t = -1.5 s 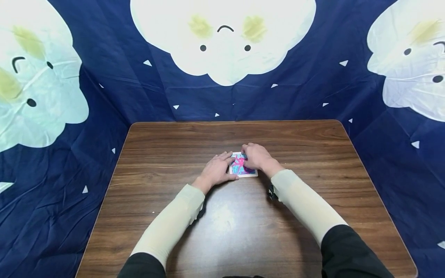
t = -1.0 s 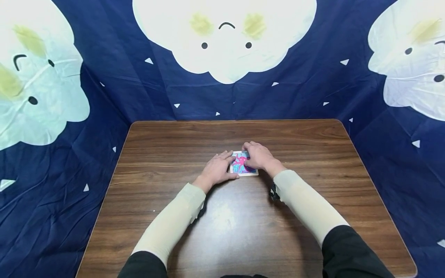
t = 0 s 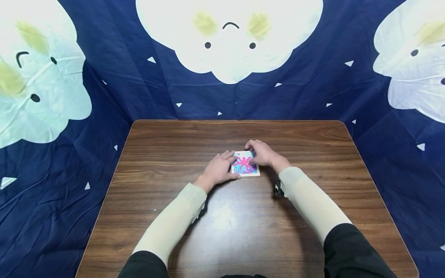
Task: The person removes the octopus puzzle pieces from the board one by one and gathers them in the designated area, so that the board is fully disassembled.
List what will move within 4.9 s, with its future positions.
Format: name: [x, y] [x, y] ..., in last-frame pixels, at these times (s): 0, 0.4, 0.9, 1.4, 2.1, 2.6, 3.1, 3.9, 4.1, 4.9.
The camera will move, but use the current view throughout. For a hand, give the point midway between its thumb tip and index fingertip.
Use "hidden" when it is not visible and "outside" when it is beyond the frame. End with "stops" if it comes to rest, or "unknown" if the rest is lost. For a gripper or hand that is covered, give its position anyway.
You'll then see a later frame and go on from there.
light blue corner puzzle piece with pink tentacle: [252, 156] [253, 156] [252, 155] [252, 155] [270, 153] [276, 155] [289, 155] stops
right hand: [242, 156] [243, 154] [244, 154] [246, 154] [266, 152] [272, 153] [284, 153] [288, 153] [288, 153] [255, 154]

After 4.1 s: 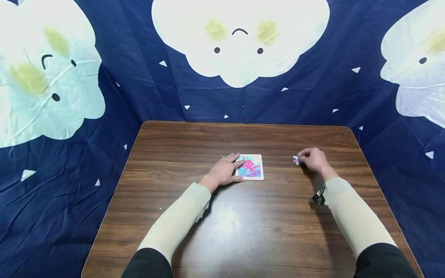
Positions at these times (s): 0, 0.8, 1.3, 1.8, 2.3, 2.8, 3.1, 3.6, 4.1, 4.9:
right hand: [294, 157] [260, 157] [247, 160] [246, 161] [246, 161] [246, 159] [247, 159] [246, 158] [246, 157] [246, 153]

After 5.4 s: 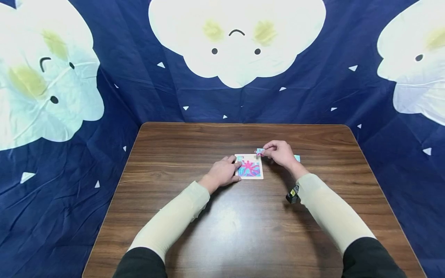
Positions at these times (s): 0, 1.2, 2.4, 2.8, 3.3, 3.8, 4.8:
blue and pink edge puzzle piece: [260, 151] [284, 156] stops
right hand: [258, 150] [281, 156] [281, 156] [279, 154] [249, 156] [236, 161] [237, 157]

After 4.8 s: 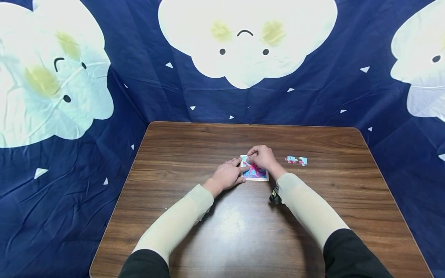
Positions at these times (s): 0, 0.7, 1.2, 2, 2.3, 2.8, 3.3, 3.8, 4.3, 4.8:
turquoise corner puzzle piece: [246, 159] [255, 153] [272, 154] [277, 158] stops
right hand: [243, 158] [253, 153] [271, 154] [274, 156] [274, 156] [274, 156] [267, 155] [256, 166] stops

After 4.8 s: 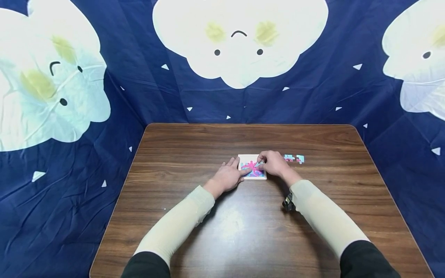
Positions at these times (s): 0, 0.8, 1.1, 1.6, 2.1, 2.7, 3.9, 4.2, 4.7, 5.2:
pink and purple edge puzzle piece: [259, 165] [259, 165] [260, 165] [260, 164] [260, 165] [268, 162] [301, 170] stops
right hand: [252, 166] [253, 164] [255, 163] [255, 164] [256, 164] [267, 161] [299, 167] [301, 167] [300, 168] [276, 161]

